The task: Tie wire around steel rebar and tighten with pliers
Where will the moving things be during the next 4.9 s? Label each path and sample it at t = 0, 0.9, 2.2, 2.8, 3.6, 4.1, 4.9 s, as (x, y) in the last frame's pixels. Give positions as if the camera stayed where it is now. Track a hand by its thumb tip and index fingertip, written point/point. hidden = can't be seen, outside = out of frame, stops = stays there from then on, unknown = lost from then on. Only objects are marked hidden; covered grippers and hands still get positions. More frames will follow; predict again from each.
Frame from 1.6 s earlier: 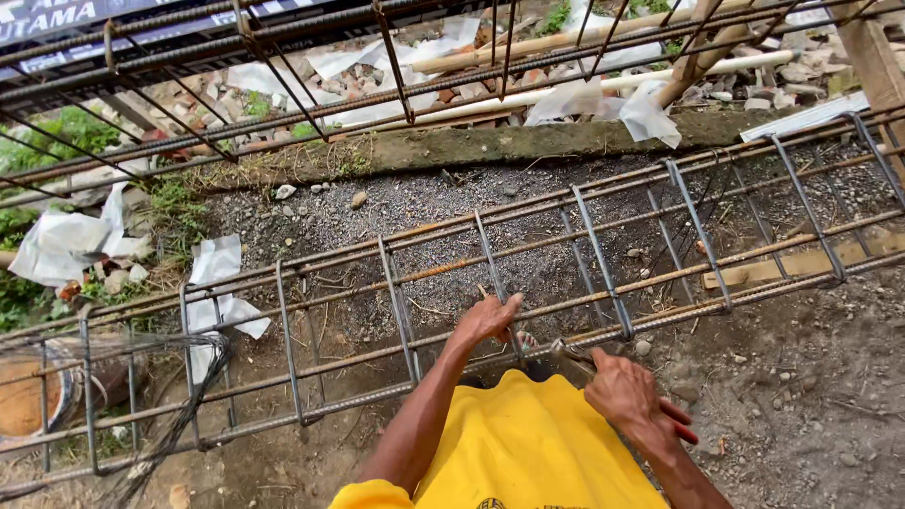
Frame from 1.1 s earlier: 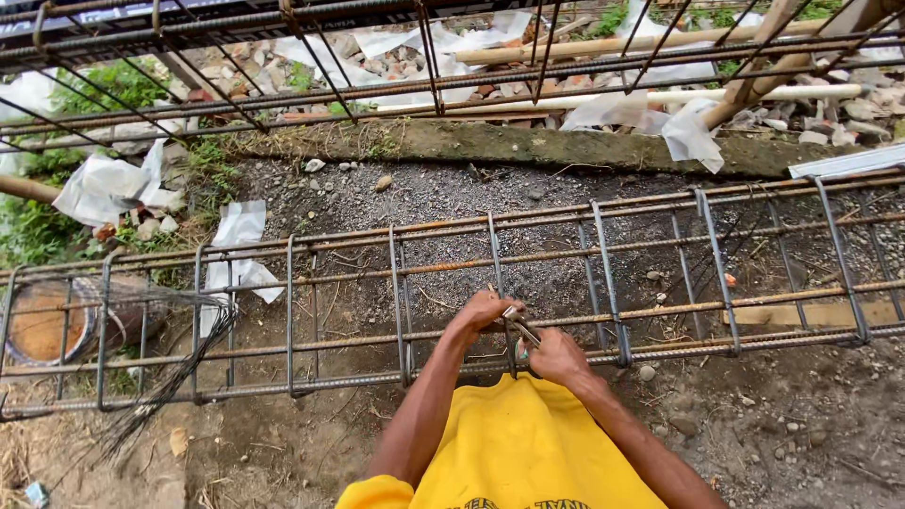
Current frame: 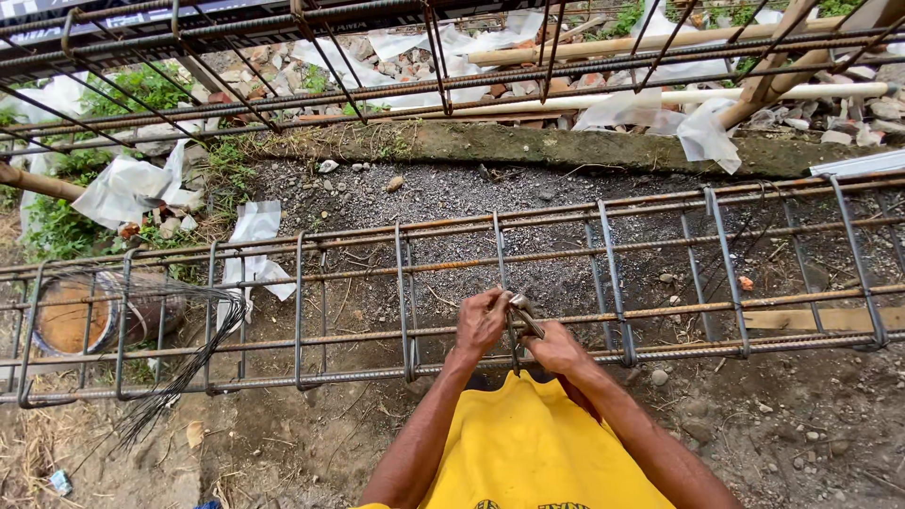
red-handled pliers: (546, 344) (547, 341) (532, 318) (533, 321) (535, 320) (536, 319) (553, 322)
short piece of thin tie wire: (506, 303) (498, 313) (496, 334) (494, 324) (501, 321) (503, 319) (504, 304)
left hand: (505, 294)/(510, 303) (507, 329)/(508, 335) (490, 349)/(499, 345) (491, 348)/(484, 329) (504, 330)/(493, 339) (505, 330)/(498, 334) (504, 305)/(507, 311)
right hand: (528, 342)/(526, 349) (526, 338)/(523, 342) (508, 334)/(520, 334) (507, 339)/(519, 333) (523, 332)/(516, 322) (517, 331)/(516, 330) (519, 320)/(524, 327)

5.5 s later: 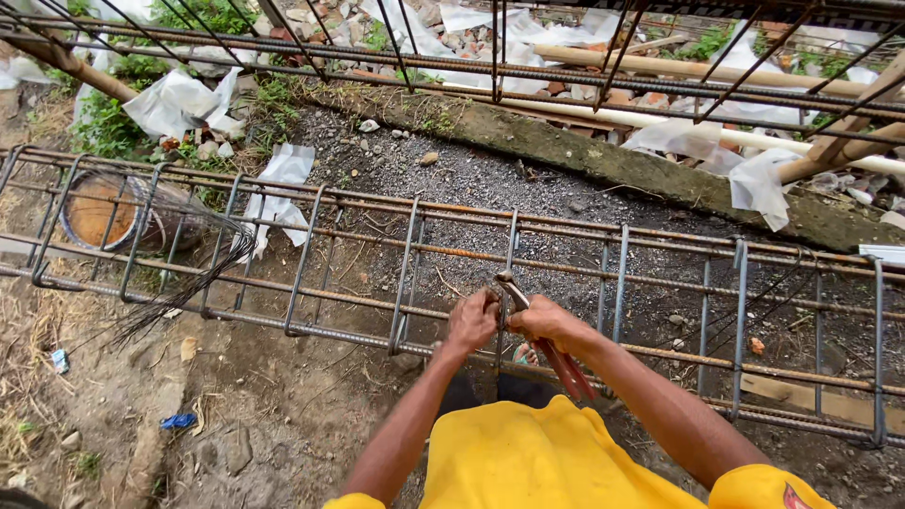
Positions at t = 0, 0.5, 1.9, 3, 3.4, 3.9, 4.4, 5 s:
red-handled pliers: (540, 328) (537, 335) (524, 368) (567, 340) (554, 332) (549, 385) (561, 356) (568, 357)
short piece of thin tie wire: (496, 297) (492, 305) (495, 313) (494, 315) (499, 316) hidden hidden hidden
left hand: (493, 304)/(494, 307) (496, 324)/(499, 328) (498, 332)/(497, 323) (494, 306)/(499, 308) (503, 305)/(508, 308) (528, 381)/(544, 354) (548, 360)/(561, 338) (565, 367)/(569, 352)
right hand: (513, 323)/(515, 325) (509, 323)/(511, 333) (495, 357)/(504, 367) (585, 366)/(573, 344) (571, 354)/(558, 332) (534, 381)/(541, 403) (591, 385)/(590, 343) (552, 387)/(588, 357)

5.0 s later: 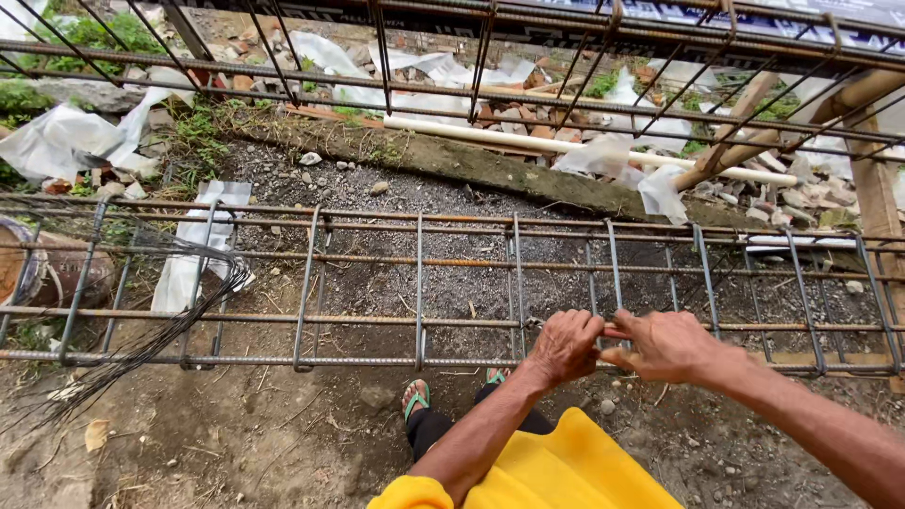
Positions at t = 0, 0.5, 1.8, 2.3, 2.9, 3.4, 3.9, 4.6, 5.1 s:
red-handled pliers: (601, 336) (597, 328) (603, 325) (604, 334) (608, 360) (600, 385) (583, 332) (577, 314) (581, 321)
short piece of thin tie wire: hidden hidden hidden hidden hidden hidden hidden (540, 284) (562, 294)
left hand: (591, 350)/(595, 334) (595, 344)/(593, 325) (612, 332)/(599, 320) (619, 341)/(601, 335) (606, 370)/(601, 359) (590, 393)/(599, 373) (565, 370)/(609, 320) (561, 289)/(563, 300) (572, 300)/(580, 298)
right hand: (605, 361)/(623, 331) (590, 358)/(610, 310) (624, 335)/(627, 311) (629, 344)/(628, 335) (639, 376)/(634, 356) (620, 362)/(601, 417) (575, 353)/(568, 350) (584, 339)/(576, 330) (578, 326)/(573, 335)

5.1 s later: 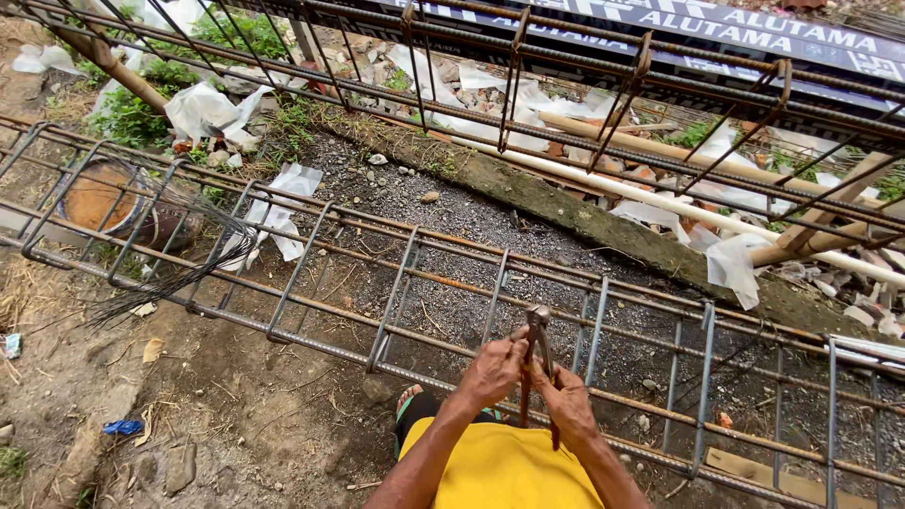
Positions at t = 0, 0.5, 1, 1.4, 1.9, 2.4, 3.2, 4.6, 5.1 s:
red-handled pliers: (539, 370) (563, 363) (525, 362) (534, 368) (532, 378) (531, 313) (526, 299) (529, 289) (533, 292)
short piece of thin tie wire: (520, 336) (526, 314) (516, 290) (511, 290) (506, 270) (515, 258) (516, 240) (511, 228) (506, 242)
left hand: (525, 345)/(542, 347) (514, 299)/(532, 307) (509, 268)/(527, 277) (511, 269)/(511, 275) (512, 260)/(510, 275) (519, 243)/(501, 259) (521, 232)/(515, 240) (470, 233)/(475, 234) (489, 268)/(494, 263)
right hand: (533, 374)/(527, 383) (542, 342)/(542, 357) (513, 335)/(499, 338) (528, 351)/(520, 347) (526, 375)/(516, 365) (518, 304)/(517, 305) (512, 278)/(511, 281) (511, 264)/(514, 272) (516, 266)/(521, 279)

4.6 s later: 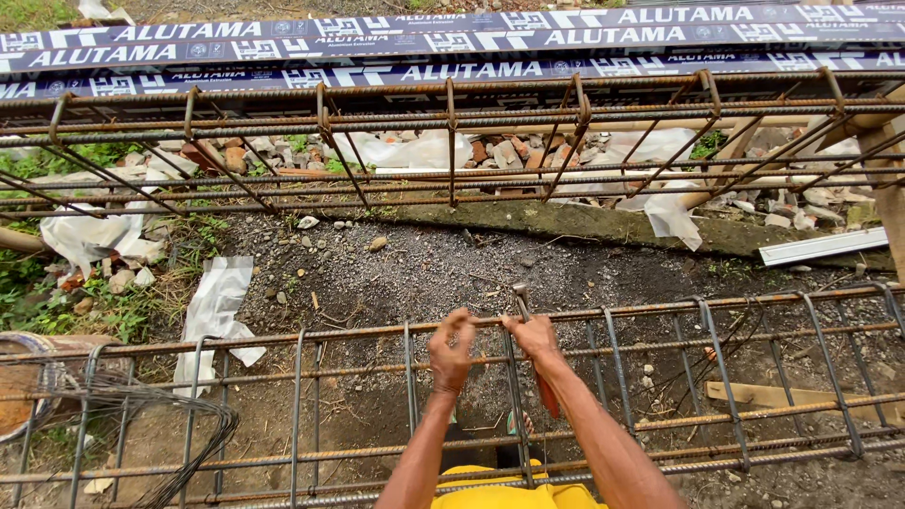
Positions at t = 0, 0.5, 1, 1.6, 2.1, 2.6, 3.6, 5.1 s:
red-handled pliers: (536, 344) (536, 339) (534, 334) (536, 334) (533, 333) (539, 338) (532, 303) (602, 345)
short piece of thin tie wire: (495, 287) (493, 300) (494, 297) (496, 299) (501, 301) (503, 304) stops
left hand: (469, 324)/(473, 320) (490, 337)/(489, 325) (500, 333)/(498, 326) (490, 324)/(489, 329) (511, 321)/(506, 290) (500, 308)/(504, 300) (511, 316)/(510, 320) (506, 307)/(509, 320)
right hand: (509, 324)/(514, 330) (511, 320)/(518, 327) (510, 322)/(521, 329) (509, 321)/(516, 329) (507, 321)/(514, 329) (509, 318)/(515, 327) (510, 312)/(513, 312) (606, 357)/(590, 319)

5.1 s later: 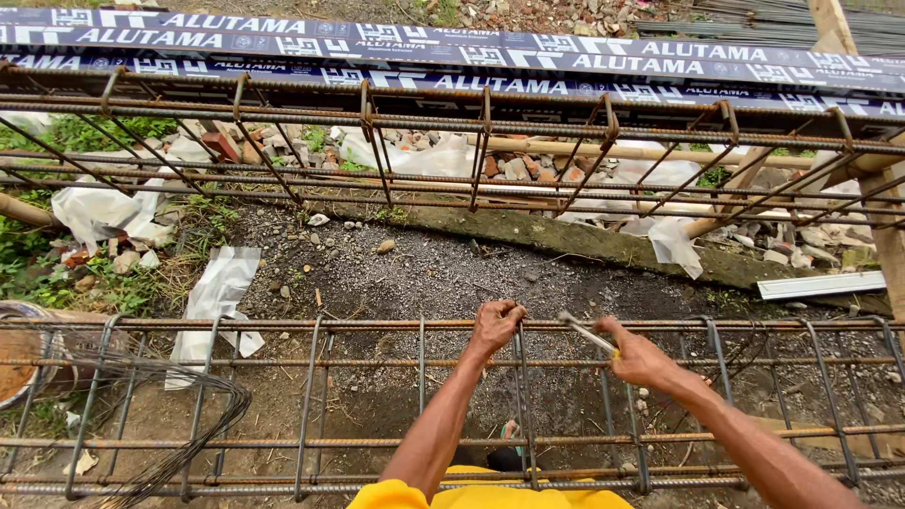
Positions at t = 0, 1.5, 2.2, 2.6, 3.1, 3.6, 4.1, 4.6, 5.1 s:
red-handled pliers: (614, 351) (576, 321) (576, 289) (568, 300) (580, 293) (578, 294) (572, 301) (576, 303) (583, 305)
left hand: (521, 308)/(523, 321) (566, 323)/(564, 311) (569, 319)/(570, 304) (578, 304)/(572, 301) (579, 318)/(576, 301) (585, 299)/(571, 306) (592, 302)/(577, 281) (540, 308)/(561, 283) (588, 307)/(584, 299)
right hand: (617, 363)/(603, 326) (582, 335)/(570, 323) (593, 283)/(586, 271) (596, 302)/(601, 302) (608, 295)/(587, 277) (604, 310)/(601, 291) (607, 289)/(593, 280) (617, 314)/(620, 315) (608, 313)/(626, 321)

